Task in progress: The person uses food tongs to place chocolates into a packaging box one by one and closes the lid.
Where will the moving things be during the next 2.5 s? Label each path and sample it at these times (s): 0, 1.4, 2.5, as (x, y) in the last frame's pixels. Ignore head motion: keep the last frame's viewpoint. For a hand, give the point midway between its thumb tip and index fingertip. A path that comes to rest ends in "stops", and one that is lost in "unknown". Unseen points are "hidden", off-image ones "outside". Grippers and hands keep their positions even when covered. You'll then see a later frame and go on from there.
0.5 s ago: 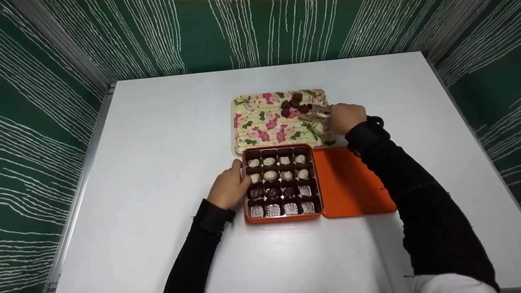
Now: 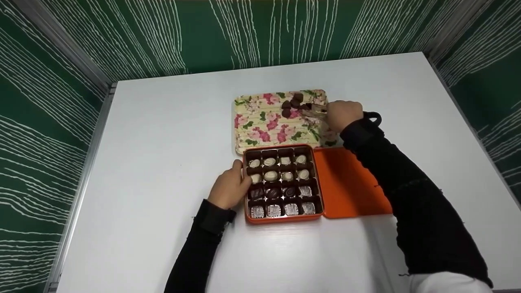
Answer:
metal food tongs: (317, 111) (327, 120) hidden
dark brown chocolate: (305, 107) (314, 118) hidden
right hand: (342, 119) (352, 123) unknown

